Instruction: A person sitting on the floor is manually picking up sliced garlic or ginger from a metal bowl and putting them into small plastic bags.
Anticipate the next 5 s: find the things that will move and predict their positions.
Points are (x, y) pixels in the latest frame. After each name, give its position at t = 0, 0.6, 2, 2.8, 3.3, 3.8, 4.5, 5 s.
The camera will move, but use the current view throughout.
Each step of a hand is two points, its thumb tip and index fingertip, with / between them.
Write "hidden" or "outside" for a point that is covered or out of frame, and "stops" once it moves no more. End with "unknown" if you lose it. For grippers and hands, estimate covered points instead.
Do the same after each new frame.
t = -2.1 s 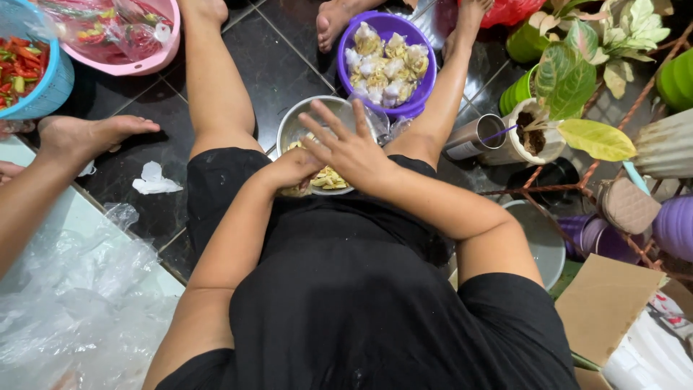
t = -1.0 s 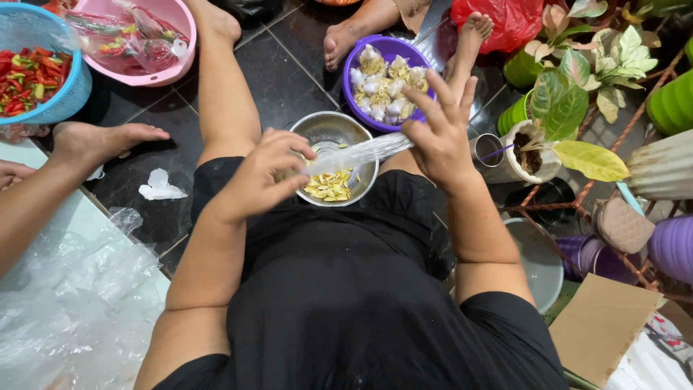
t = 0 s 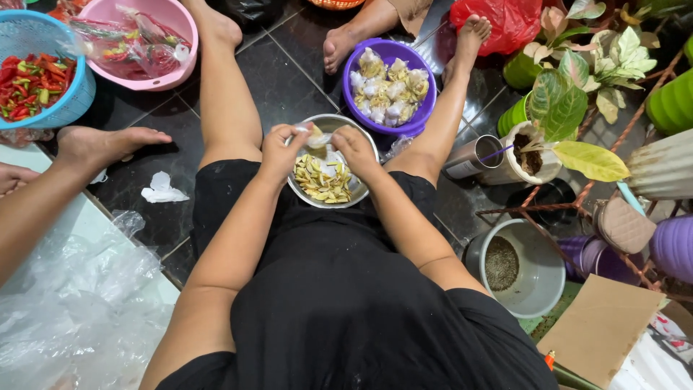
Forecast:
small clear plastic bag packed with ginger slices: (317, 139) (330, 157) (326, 155) (328, 156) (334, 162) (336, 166) (334, 165) (334, 161)
left hand: (308, 136)/(306, 136) (322, 162)/(329, 161) (349, 200)/(329, 176) (348, 208)/(335, 172) (352, 212)/(345, 168) (345, 209)/(346, 166) (343, 199)/(339, 167) (323, 163)/(314, 155)
right hand: (333, 136)/(335, 150) (338, 146)/(347, 148) (327, 163)/(341, 160) (339, 159)/(343, 161) (341, 156)/(345, 156) (341, 161)/(332, 159) (326, 177)/(329, 168) (335, 170)/(331, 158)

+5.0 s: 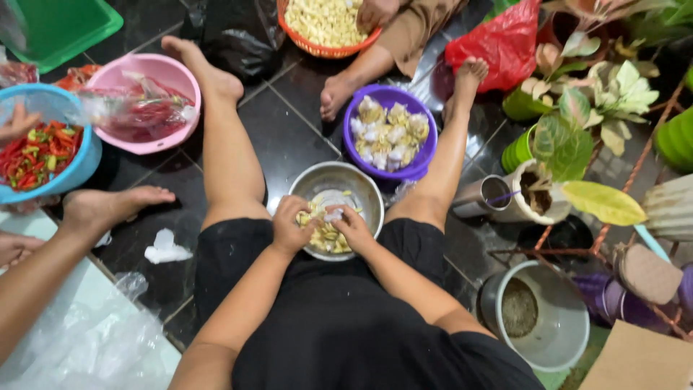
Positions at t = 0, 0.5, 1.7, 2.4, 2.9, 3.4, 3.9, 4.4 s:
small clear plastic bag packed with ginger slices: (334, 212) (391, 130) hidden hidden hidden hidden hidden hidden
long clear plastic bag: (403, 191) hidden hidden hidden (403, 140) (350, 184) (339, 211) (347, 208)
left hand: (321, 221)/(312, 212) (288, 188)/(293, 193) (311, 202)/(302, 199) (313, 205)/(306, 202) (316, 216)/(310, 203) (298, 216)/(290, 185) (279, 217)/(276, 219) (259, 212)/(262, 213)
right hand: (335, 222)/(330, 210) (384, 133)/(391, 122) (406, 199)/(408, 187) (412, 199)/(413, 194) (445, 193)/(452, 192) (418, 217)/(426, 214) (407, 228)/(408, 221) (433, 205)/(436, 203)

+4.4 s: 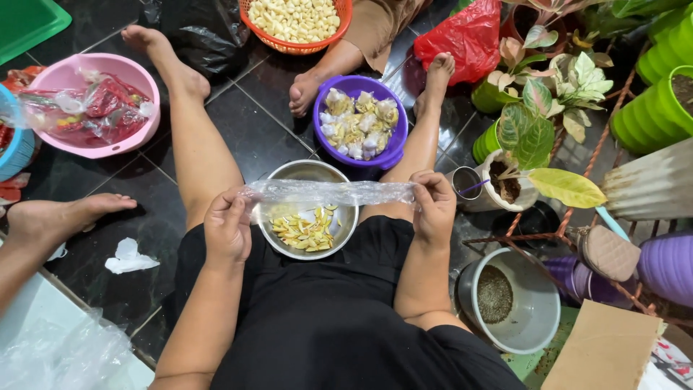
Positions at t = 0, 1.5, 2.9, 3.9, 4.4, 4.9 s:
long clear plastic bag: (330, 193) (303, 191) (305, 188) (298, 186) (300, 181) (304, 190)
left hand: (241, 197)/(244, 198) (303, 220)/(301, 218) (299, 190)/(297, 188) (278, 188)/(276, 186) (294, 194)/(288, 189) (296, 196)/(296, 197)
right hand: (415, 185)/(418, 184) (326, 203)/(321, 209) (314, 182)/(314, 176) (313, 184)/(312, 175) (308, 194)/(296, 191) (314, 202)/(300, 192)

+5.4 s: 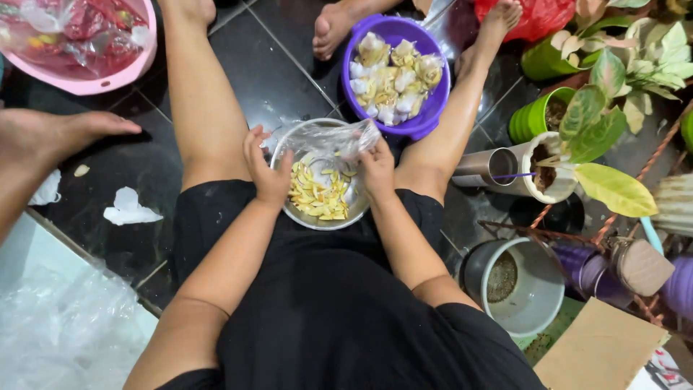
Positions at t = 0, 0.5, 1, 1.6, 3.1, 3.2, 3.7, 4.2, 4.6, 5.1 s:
long clear plastic bag: (328, 139) (322, 148) (311, 152) (312, 153) (317, 141) (319, 147) (272, 143) (267, 141) (267, 138) (272, 142)
left hand: (291, 149)/(271, 136) (278, 139)/(273, 145) (250, 136)/(259, 143) (299, 148)/(303, 153) (334, 174)/(311, 133) (331, 175)/(320, 134) (300, 150)/(255, 129) (299, 150)/(243, 130) (290, 148)/(241, 126) (293, 153)/(243, 126)
right hand: (358, 148)/(367, 128) (351, 157)/(360, 131) (347, 158)/(350, 144) (343, 161)/(342, 148) (342, 160)/(338, 150) (332, 169)/(323, 157) (319, 187)/(317, 180) (321, 184)/(322, 185) (327, 185)/(325, 181) (328, 159)/(324, 149)

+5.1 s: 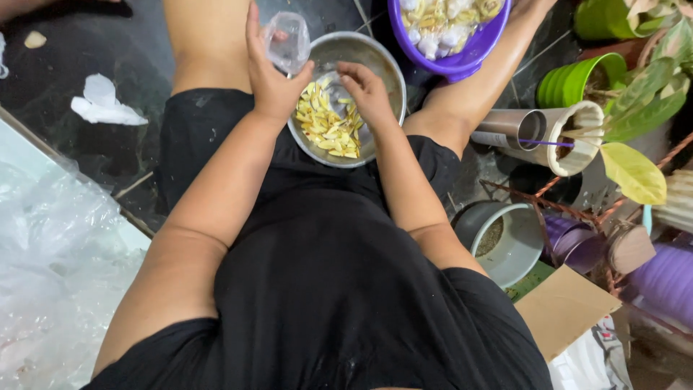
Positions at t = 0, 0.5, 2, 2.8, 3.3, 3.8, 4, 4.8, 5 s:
long clear plastic bag: (286, 42) (293, 46) (314, 69) (314, 69) (307, 91) (330, 88) (336, 93) (329, 99) (328, 99)
handful of yellow ginger slices: hidden hidden hidden hidden (335, 124) (369, 106) (388, 99) (341, 103) (340, 102)
left hand: (307, 64)/(253, 10) (307, 66)/(282, 34) (329, 71)/(303, 47) (329, 72)/(301, 48) (335, 87)/(302, 65) (341, 97)/(321, 69) (345, 101)/(329, 73) (347, 114)/(337, 78) (343, 111)/(333, 73)
right hand: (344, 80)/(340, 66) (304, 116)/(302, 87) (331, 146)/(322, 130) (333, 147)/(327, 135) (334, 138)/(328, 119) (363, 123)/(362, 103) (379, 114)/(382, 92) (342, 111)/(340, 90) (342, 108)/(335, 96)

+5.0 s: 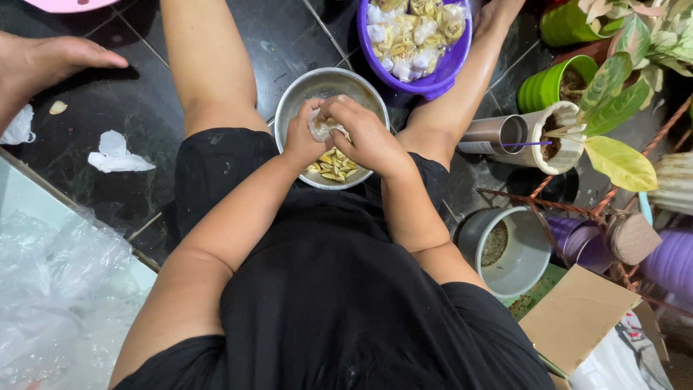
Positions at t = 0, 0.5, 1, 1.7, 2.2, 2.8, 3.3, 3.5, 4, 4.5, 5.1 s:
handful of yellow ginger slices: (328, 126) (327, 112) (322, 113) (324, 111) (322, 110) (322, 112) (322, 112) (323, 113) (331, 122) (333, 125) hidden
few yellow ginger slices: hidden hidden hidden hidden hidden hidden (338, 153) (347, 149) (379, 136) (376, 135) (342, 132)
right hand: (331, 131)/(323, 122) (355, 107)/(353, 97) (334, 163)/(345, 146) (329, 181)/(336, 161) (334, 183)/(332, 170) (337, 178)/(331, 171) (344, 165)/(337, 155) (353, 154)/(347, 142) (380, 144)/(384, 136) (381, 142)/(379, 131) (351, 144)/(346, 126)

